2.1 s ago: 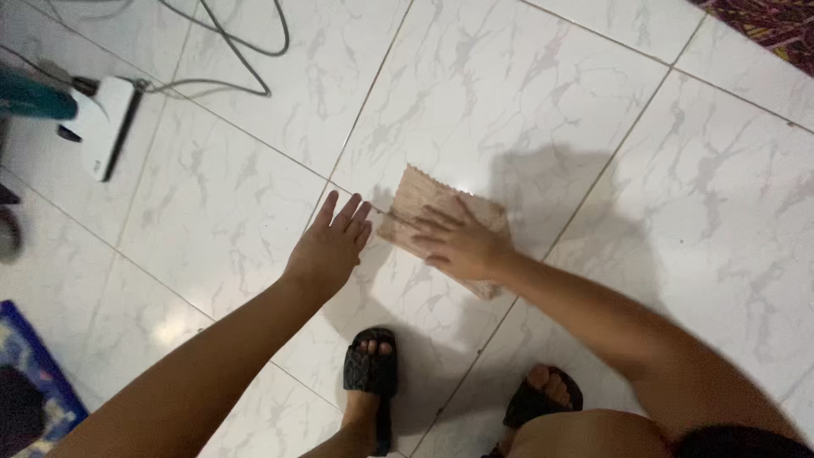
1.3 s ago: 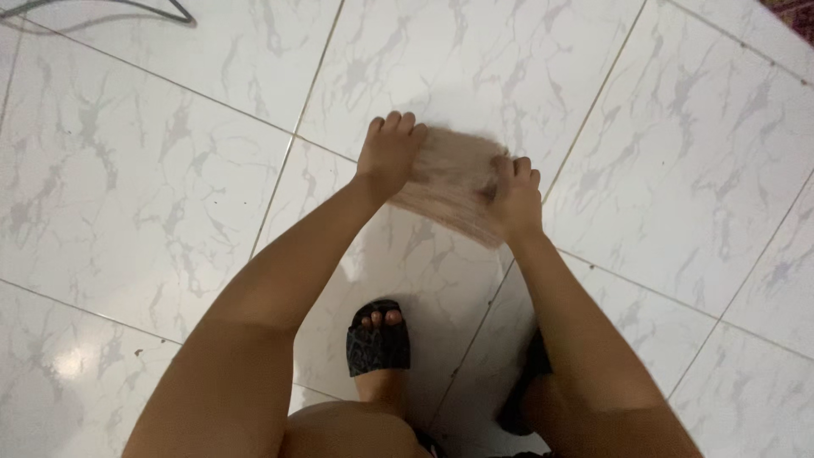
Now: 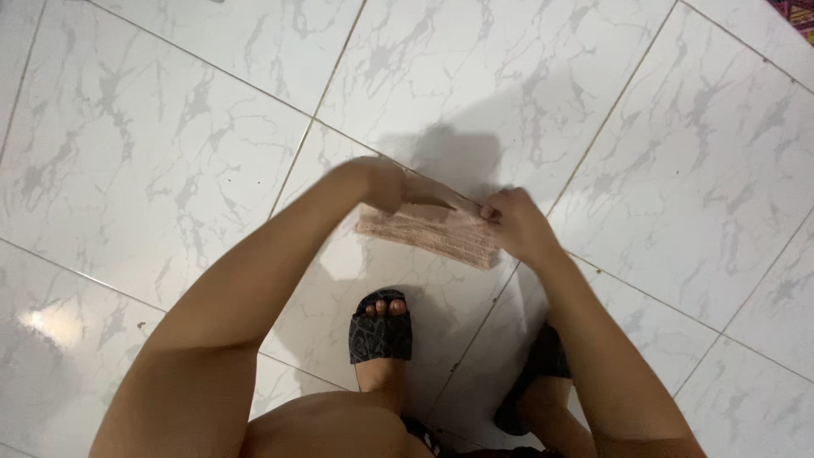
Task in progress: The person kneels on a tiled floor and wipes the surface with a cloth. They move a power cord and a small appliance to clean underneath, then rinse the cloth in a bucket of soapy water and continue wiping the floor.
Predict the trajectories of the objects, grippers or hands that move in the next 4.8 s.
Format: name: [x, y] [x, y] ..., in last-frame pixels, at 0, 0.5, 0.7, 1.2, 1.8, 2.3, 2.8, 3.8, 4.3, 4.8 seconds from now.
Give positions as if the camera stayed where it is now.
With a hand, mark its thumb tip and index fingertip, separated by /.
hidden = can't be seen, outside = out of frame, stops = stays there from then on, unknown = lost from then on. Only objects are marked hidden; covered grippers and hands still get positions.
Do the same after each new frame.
beige cleaning cloth: [432, 223] [477, 122] [479, 120] [468, 128] [481, 91] [680, 68] [605, 178] [561, 172] [602, 195] [444, 169]
left hand: [379, 207]/[414, 195] [427, 43]/[446, 41] [409, 92]/[421, 89] [367, 140]/[393, 128] [409, 103]/[403, 52] [400, 89]/[385, 40] [321, 94]/[294, 53] [374, 115]/[359, 72] [352, 134]/[333, 91] [357, 147]/[335, 107]
right hand: [481, 230]/[486, 221] [574, 128]/[589, 116] [544, 150]/[547, 142] [484, 209]/[486, 195] [431, 125]/[426, 88] [650, 61]/[681, 34] [583, 164]/[620, 149] [523, 169]/[538, 138] [557, 174]/[596, 157] [394, 190]/[407, 144]

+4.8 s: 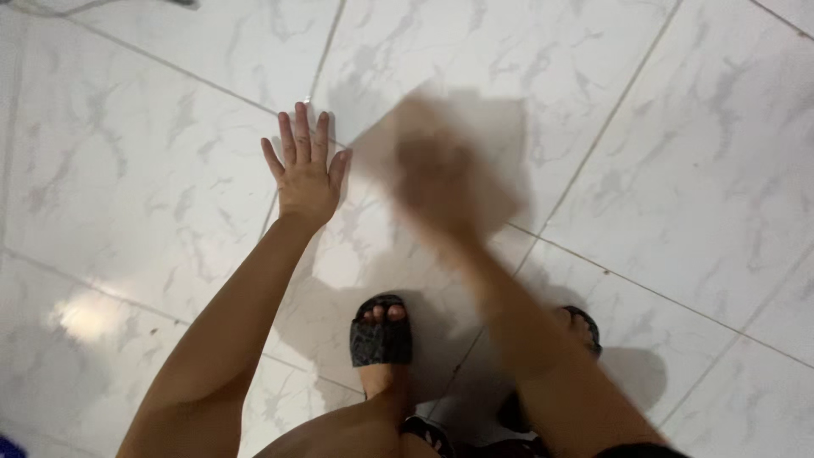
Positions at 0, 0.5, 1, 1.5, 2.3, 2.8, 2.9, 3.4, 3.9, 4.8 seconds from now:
beige cleaning cloth: [435, 176] [666, 215] [394, 220] [337, 148] [375, 121] [375, 126] [375, 126] [375, 126] outside hidden
left hand: [345, 155]/[321, 114] [259, 189]/[222, 157] [265, 179]/[236, 144] [275, 173]/[245, 139] [278, 179]/[247, 135] [302, 54]/outside [327, 48]/outside [292, 110]/[258, 59] [364, 84]/[321, 45] [343, 100]/[302, 66]
right hand: [385, 198]/[397, 150] [646, 180]/[692, 174] [362, 219]/[364, 186] [316, 163]/[310, 139] [353, 132]/[344, 88] [595, 39]/outside [616, 45]/outside [387, 133]/[376, 81] [357, 35]/outside unknown

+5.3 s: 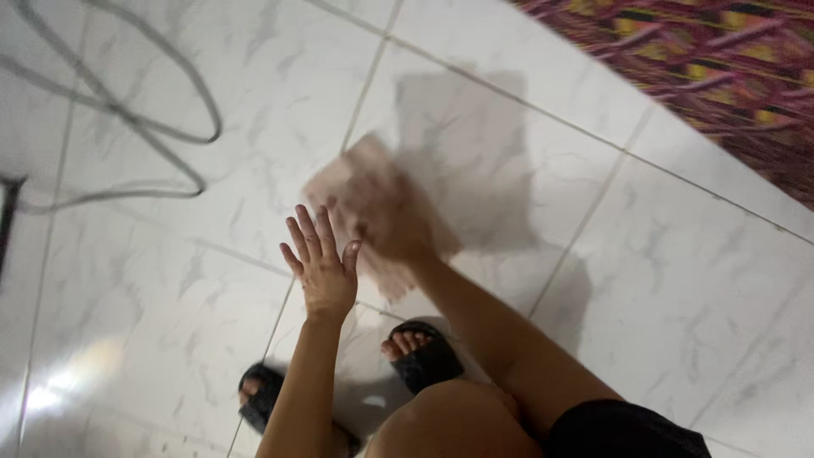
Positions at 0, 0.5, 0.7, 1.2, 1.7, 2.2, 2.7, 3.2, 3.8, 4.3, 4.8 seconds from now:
beige cleaning cloth: hidden [609, 158] [666, 201] [578, 283] [452, 114] [375, 270] [609, 227] [461, 188] [367, 279] [541, 131] [699, 271]
left hand: [357, 241]/[320, 209] [417, 220]/[390, 177] [424, 222]/[400, 178] [367, 224]/[333, 196] [308, 266]/[268, 250] [324, 262]/[282, 242] [361, 249]/[325, 223] [350, 257]/[314, 232] [317, 254]/[278, 232] [388, 235]/[355, 201] [412, 229]/[385, 192]

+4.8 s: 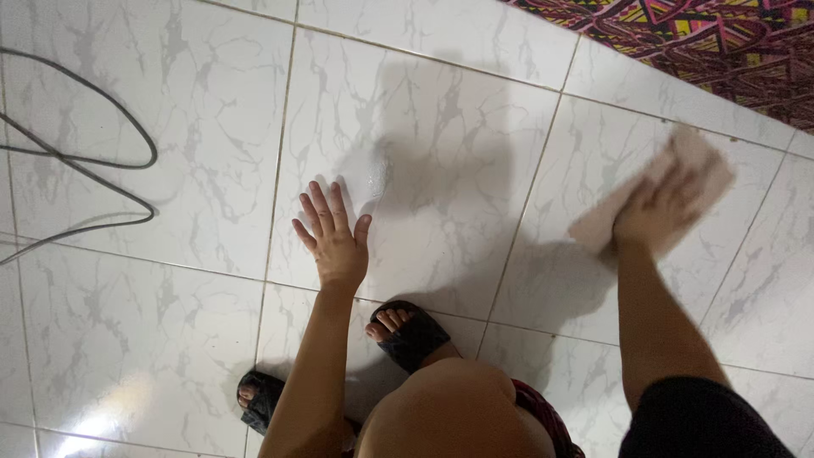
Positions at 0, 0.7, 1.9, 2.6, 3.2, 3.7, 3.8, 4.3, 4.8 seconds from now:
beige cleaning cloth: [658, 201] [411, 119] [276, 183] [267, 176] [203, 164] [198, 175] [213, 199] [200, 154] [247, 63]
gray power cord: [64, 158] [64, 158] [64, 158] outside outside outside outside outside outside
left hand: [366, 216]/[332, 185] [233, 261]/[184, 229] [201, 206]/[186, 147] [132, 175]/[136, 159] [37, 196]/[37, 188] [64, 192]/[53, 183] [54, 190]/[35, 176] [23, 183]/outside [12, 189]/outside
right hand: [647, 179]/[682, 163] [372, 133]/[377, 90] [284, 231]/[253, 200] [279, 214]/[257, 190] [270, 181]/[268, 146] [213, 242]/[214, 239] [222, 256]/[230, 250] [162, 178]/[161, 136] [213, 73]/[209, 26]

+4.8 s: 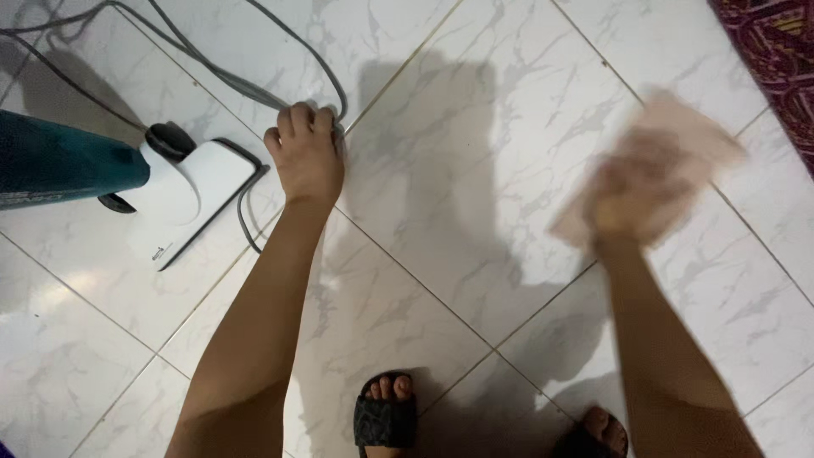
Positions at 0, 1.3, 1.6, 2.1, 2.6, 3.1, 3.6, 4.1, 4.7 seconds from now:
beige cleaning cloth: [649, 176] [592, 285] [436, 186] [483, 287] [552, 291] [590, 261] [601, 307] [601, 254] [767, 202]
gray power cord: [261, 93] [275, 104] [277, 104] [295, 111] [305, 117] [289, 112] stops
left hand: [336, 137]/[328, 112] [356, 150]/[348, 126] [360, 149]/[350, 128] [382, 156]/[364, 134] [407, 171]/[379, 125] [476, 245]/[490, 186] [669, 288]/[696, 218] [499, 226]/[502, 155] [510, 202]/[502, 144]
right hand: [600, 158]/[629, 121] [572, 265]/[594, 237] [414, 207]/[405, 176] [451, 303]/[446, 270] [493, 296]/[510, 262] [556, 262]/[555, 229] outside [541, 260]/[570, 217] [719, 177]/[758, 157]

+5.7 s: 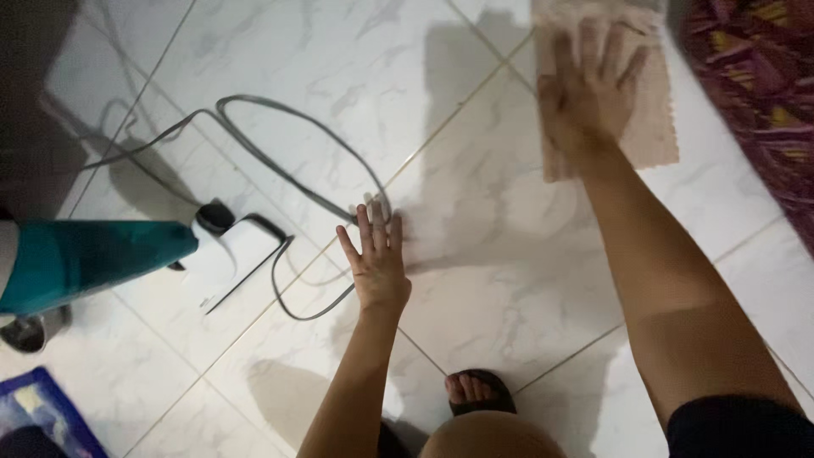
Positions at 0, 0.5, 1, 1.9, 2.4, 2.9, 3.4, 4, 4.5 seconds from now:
beige cleaning cloth: [604, 89] [431, 108] [384, 281] [643, 312] [593, 175] [552, 160] [310, 127] [375, 205] [323, 204]
gray power cord: [312, 193] [303, 200] [238, 184] [276, 187] [287, 180] [210, 166] [185, 184] [190, 197] [223, 214]
left hand: [383, 269]/[392, 213] [375, 251]/[362, 222] [287, 237]/[270, 232] [324, 228]/[317, 224] [341, 229]/[332, 224] [261, 216]/[263, 211] [222, 233]/[218, 223] [237, 242]/[239, 234] [258, 248]/[244, 238]
right hand: [542, 78]/[562, 30] [382, 129]/[375, 92] [349, 304]/[330, 273] [609, 283]/[622, 246] [537, 180]/[550, 141] [532, 148]/[547, 103] [280, 155]/[256, 120] [349, 216]/[328, 185] [301, 235]/[279, 208]

